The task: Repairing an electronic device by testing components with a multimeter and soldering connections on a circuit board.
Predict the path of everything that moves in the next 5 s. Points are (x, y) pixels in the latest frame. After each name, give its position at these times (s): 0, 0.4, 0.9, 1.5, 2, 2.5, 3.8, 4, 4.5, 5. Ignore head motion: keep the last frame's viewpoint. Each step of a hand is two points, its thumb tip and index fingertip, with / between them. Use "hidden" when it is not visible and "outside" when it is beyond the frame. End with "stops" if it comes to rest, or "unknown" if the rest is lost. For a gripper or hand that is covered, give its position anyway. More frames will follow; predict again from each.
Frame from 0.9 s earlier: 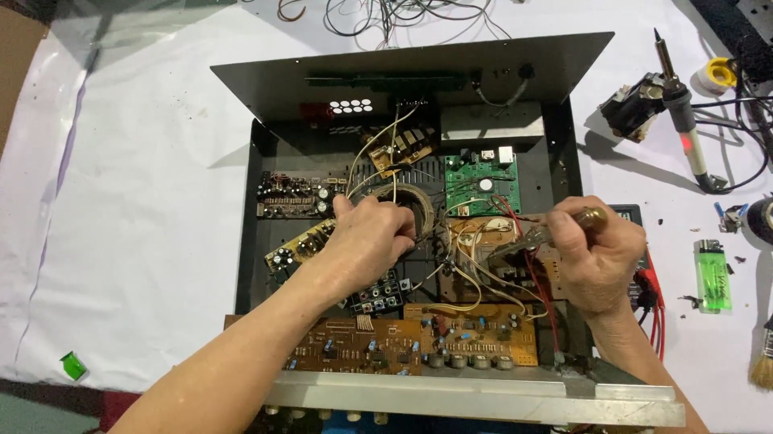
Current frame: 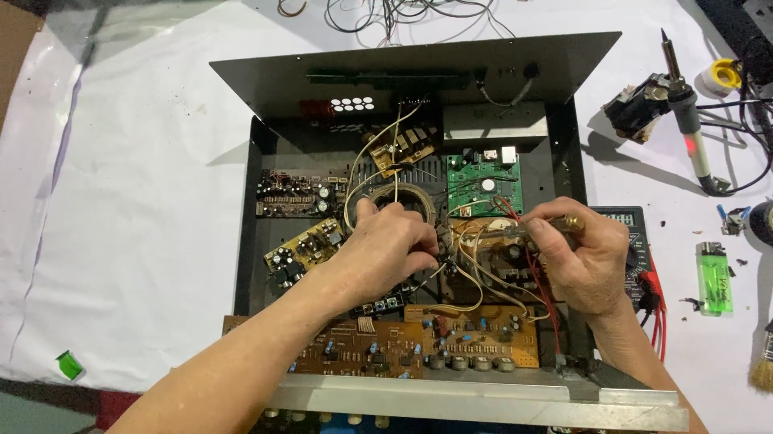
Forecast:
clear-handled tester screwdriver with brass cap: (531, 231) (531, 234) (531, 236) (537, 239) (540, 242) (539, 243) (540, 246) (543, 244) (562, 240) (757, 281)
right hand: (530, 219)/(525, 224) (532, 220)/(526, 228) (531, 220)/(526, 230) (542, 216)/(537, 230) (541, 218)/(537, 234) (541, 221)/(536, 240) (537, 219)/(534, 243) (539, 217)/(534, 239) (567, 211)/(556, 236) (769, 285)/outside

